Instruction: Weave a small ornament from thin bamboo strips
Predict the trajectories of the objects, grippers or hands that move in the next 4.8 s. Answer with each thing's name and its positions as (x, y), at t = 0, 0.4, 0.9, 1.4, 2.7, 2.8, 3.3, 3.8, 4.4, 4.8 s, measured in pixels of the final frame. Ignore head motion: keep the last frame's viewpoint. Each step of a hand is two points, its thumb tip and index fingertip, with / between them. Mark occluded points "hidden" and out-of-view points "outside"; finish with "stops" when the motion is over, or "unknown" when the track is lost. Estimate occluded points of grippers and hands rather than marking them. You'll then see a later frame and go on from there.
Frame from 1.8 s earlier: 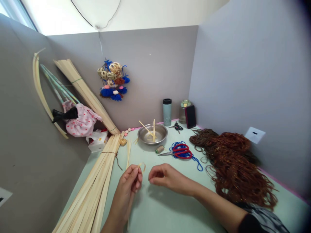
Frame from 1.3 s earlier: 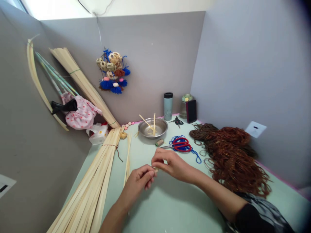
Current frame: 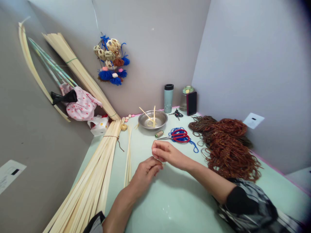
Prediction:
thin bamboo strip coiled into a ring: (159, 162) (151, 155) (150, 155) (148, 157) (144, 149) (145, 150) (148, 153) (149, 153) (148, 155) (159, 160)
left hand: (159, 163)/(159, 170) (149, 151)/(148, 156) (148, 151)/(147, 155) (148, 152)/(149, 156) (143, 150)/(143, 151) (143, 150)/(142, 150) (145, 151)/(146, 150) (147, 152)/(147, 151) (148, 154)/(149, 155) (159, 161)/(158, 163)
right hand: (150, 151)/(155, 155) (152, 145)/(153, 147) (152, 152)/(151, 155) (149, 159)/(151, 160) (159, 146)/(157, 147) (159, 144)/(156, 144) (150, 155)/(145, 153) (150, 156)/(151, 157) (150, 162)/(150, 164) (155, 151)/(155, 154)

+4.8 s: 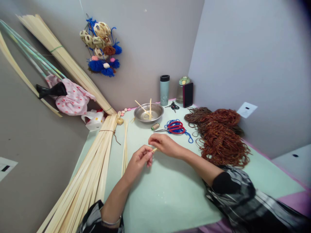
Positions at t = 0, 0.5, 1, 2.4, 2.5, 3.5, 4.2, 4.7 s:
thin bamboo strip coiled into a ring: (154, 151) (143, 145) (144, 145) (142, 144) (142, 143) (145, 152) (148, 144) (143, 145)
left hand: (153, 152)/(153, 154) (140, 143)/(140, 143) (141, 144)/(141, 145) (138, 144)/(139, 143) (138, 144)/(140, 143) (147, 148)/(147, 149) (143, 145)/(145, 145) (141, 144)/(142, 145)
right hand: (151, 143)/(150, 146) (147, 145)/(142, 145) (144, 148)/(143, 151) (155, 132)/(154, 135) (151, 138)/(148, 140) (149, 155)/(148, 156) (153, 140)/(152, 143) (147, 146)/(143, 146)

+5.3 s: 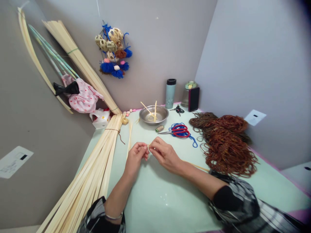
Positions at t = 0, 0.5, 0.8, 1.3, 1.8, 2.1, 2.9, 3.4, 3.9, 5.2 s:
thin bamboo strip coiled into a ring: (148, 150) (156, 157) (148, 148) (147, 150) (150, 147) (149, 148) (150, 157) (154, 161) (148, 148) (153, 152)
left hand: (149, 146)/(147, 147) (155, 150)/(154, 159) (146, 144)/(145, 149) (145, 145)/(146, 149) (151, 146)/(148, 148) (146, 146)/(145, 149) (153, 158)/(154, 158) (151, 158)/(151, 165) (145, 146)/(145, 153) (152, 153)/(153, 158)
right hand: (151, 150)/(149, 153) (152, 147)/(154, 151) (156, 139)/(157, 142) (149, 148)/(149, 151) (150, 147)/(151, 149) (149, 148)/(151, 150) (152, 157)/(152, 159) (155, 152)/(154, 151) (155, 140)/(156, 143) (152, 148)/(154, 152)

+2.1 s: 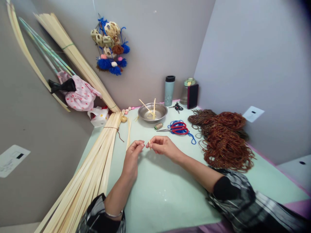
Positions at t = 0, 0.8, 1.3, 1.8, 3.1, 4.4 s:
thin bamboo strip coiled into a ring: (147, 145) (148, 154) (153, 158) (146, 146) (152, 150) (145, 146)
left hand: (144, 144)/(143, 147) (151, 155)/(152, 156) (150, 155)/(150, 162) (144, 143)/(144, 150) (151, 151)/(152, 155) (144, 142)/(144, 143)
right hand: (148, 145)/(150, 147) (151, 155)/(151, 157) (153, 150)/(153, 148) (153, 137)/(155, 140) (151, 146)/(153, 149) (149, 146)/(146, 147)

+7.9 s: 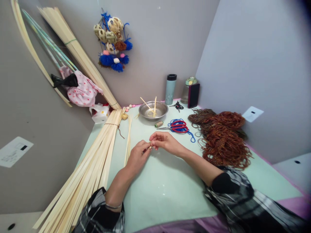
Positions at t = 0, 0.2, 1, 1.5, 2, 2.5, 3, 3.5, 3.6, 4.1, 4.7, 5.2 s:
left hand: (151, 148)/(156, 149) (153, 150)/(157, 150) (150, 148)/(152, 152) (149, 145)/(151, 148) (149, 141)/(148, 142) (151, 143)/(149, 146) (153, 148)/(151, 150) (152, 143)/(151, 143) (151, 142)/(149, 144) (150, 142)/(149, 144) (143, 140)/(142, 143) (146, 140)/(146, 144)
right hand: (150, 143)/(151, 142) (151, 142)/(152, 140) (152, 148)/(151, 149) (150, 150)/(151, 151) (149, 146)/(150, 147) (151, 142)/(152, 142) (152, 146)/(154, 145) (152, 142)/(147, 141) (152, 142)/(147, 141) (152, 142)/(147, 142) (150, 140)/(152, 144) (150, 142)/(151, 146)

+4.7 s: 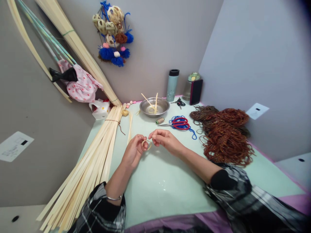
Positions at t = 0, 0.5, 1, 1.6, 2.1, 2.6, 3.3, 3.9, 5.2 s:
thin bamboo strip coiled into a ring: (146, 145) (148, 142) (148, 145) (151, 141) (150, 145) (147, 144) (145, 141) (158, 142) hidden
small bunch of thin bamboo strips: (130, 132) (130, 132) (130, 132) (130, 132) (130, 132) (130, 132) (130, 132) (130, 132) (134, 140)
left hand: (144, 136)/(143, 139) (147, 137)/(148, 140) (147, 134)/(150, 135) (152, 140)/(151, 142) (153, 139)/(152, 140) (146, 136)/(144, 139) (142, 135)/(141, 137) (148, 136)/(148, 137) (139, 133)/(136, 137)
right hand: (151, 136)/(153, 140) (151, 138)/(153, 143) (151, 139)/(152, 140) (153, 140)/(154, 139) (153, 139)/(150, 140) (152, 137)/(152, 139) (152, 134)/(152, 134) (153, 132)/(154, 130) (146, 142)/(146, 147)

